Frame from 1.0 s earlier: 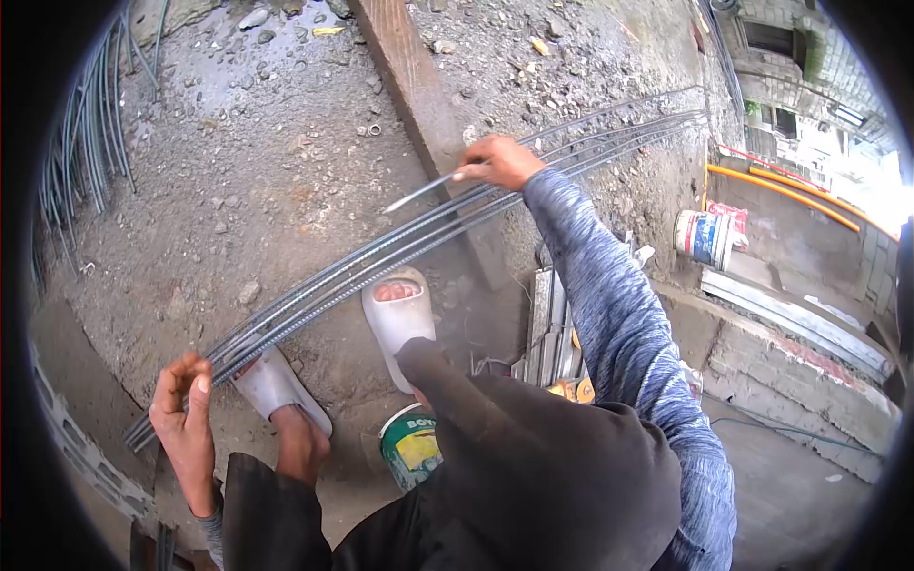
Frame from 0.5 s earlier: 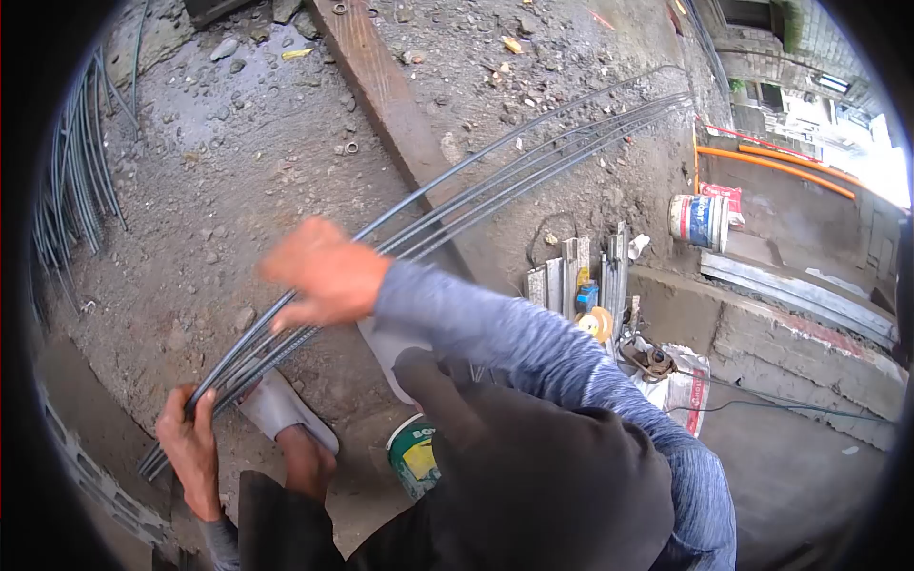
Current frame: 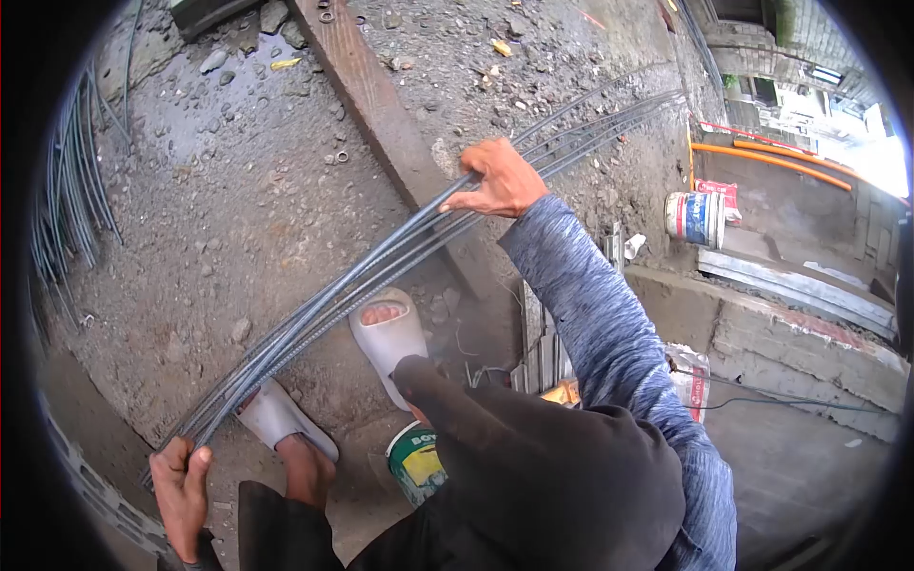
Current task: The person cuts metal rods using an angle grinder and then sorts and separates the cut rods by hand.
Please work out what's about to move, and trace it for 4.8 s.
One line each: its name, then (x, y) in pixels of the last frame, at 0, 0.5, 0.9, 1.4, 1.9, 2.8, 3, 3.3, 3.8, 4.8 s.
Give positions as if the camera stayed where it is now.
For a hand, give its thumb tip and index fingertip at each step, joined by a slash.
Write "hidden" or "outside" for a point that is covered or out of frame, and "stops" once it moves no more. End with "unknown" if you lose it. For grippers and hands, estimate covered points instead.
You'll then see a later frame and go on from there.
bundle of steel rebar rods: (400, 254) (393, 261) (381, 271) (375, 274) (347, 290) (265, 350) (261, 354) (254, 360) (249, 367) (323, 302)
single steel rebar rod: (407, 228) (384, 245) (364, 261) (358, 267) (321, 256) hidden hidden hidden hidden hidden
left hand: (202, 446)/(188, 471) (165, 420)/(153, 441) (148, 453)/(142, 472) (144, 440)/(137, 452) (156, 410)/(150, 409) (194, 397)/(192, 396) (192, 402)/(189, 400) (185, 412)/(180, 408) (175, 422)/(171, 419) (228, 412)/(201, 376)
right hand: (440, 213)/(470, 177) (402, 251)/(445, 219) (357, 295)/(401, 258) (351, 292)/(398, 256) (337, 254)/(380, 231) (325, 278)/(344, 267) (319, 284)/(336, 274) (303, 298)/(320, 285) (281, 317)/(298, 302) (452, 258)/(437, 188)

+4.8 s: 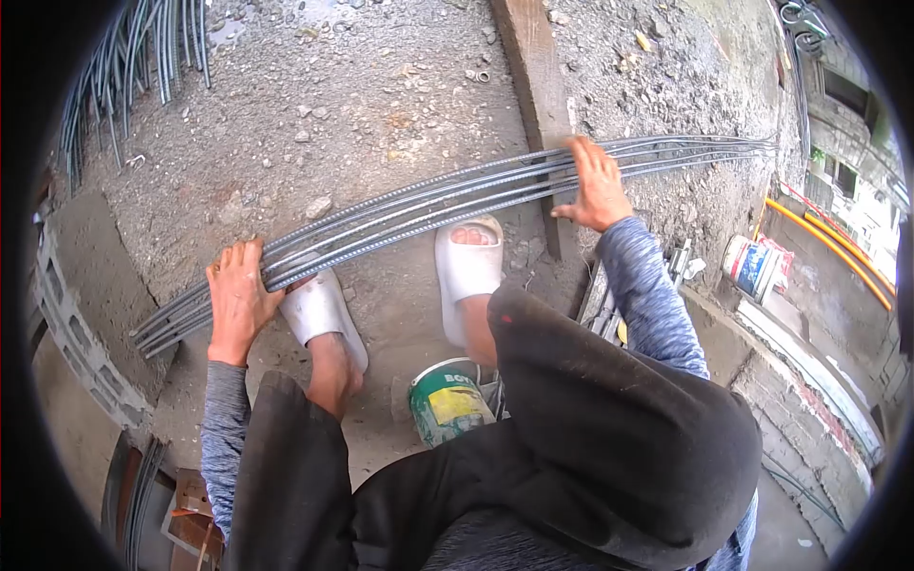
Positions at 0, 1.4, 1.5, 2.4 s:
bundle of steel rebar rods: (428, 204) (369, 228) stops
left hand: (272, 290)/(258, 242) (276, 284)/(255, 262) stops
right hand: (558, 209)/(570, 140) (474, 226)/(462, 164) (467, 224)/(455, 168) (462, 220)/(455, 185)

